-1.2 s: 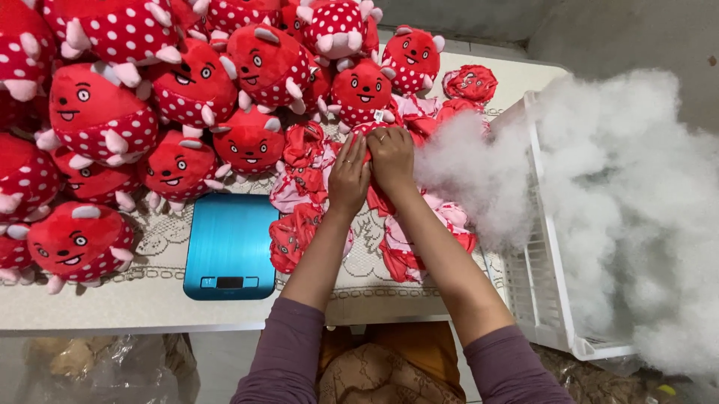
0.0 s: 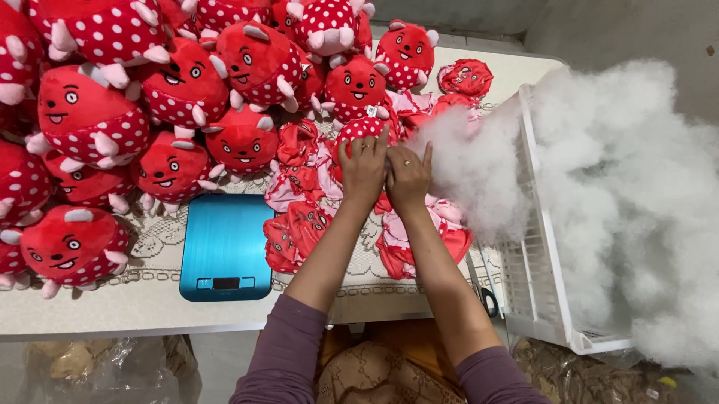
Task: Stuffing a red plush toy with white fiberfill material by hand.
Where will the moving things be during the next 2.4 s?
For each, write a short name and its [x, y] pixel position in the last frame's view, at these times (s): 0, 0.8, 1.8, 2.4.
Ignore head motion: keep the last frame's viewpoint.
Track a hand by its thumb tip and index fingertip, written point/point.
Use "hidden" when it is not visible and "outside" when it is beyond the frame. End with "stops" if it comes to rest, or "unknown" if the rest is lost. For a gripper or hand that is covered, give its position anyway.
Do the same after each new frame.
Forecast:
small tuft of white fiberfill: [411, 149] [382, 164] [362, 166] hidden
left hand: [383, 154]/[386, 126] [369, 160]/[372, 156] [360, 156]/[356, 132] [366, 159]/[367, 138]
right hand: [388, 158]/[386, 149] [396, 163]/[395, 129] [369, 169]/[367, 160] [376, 130]/[374, 134]

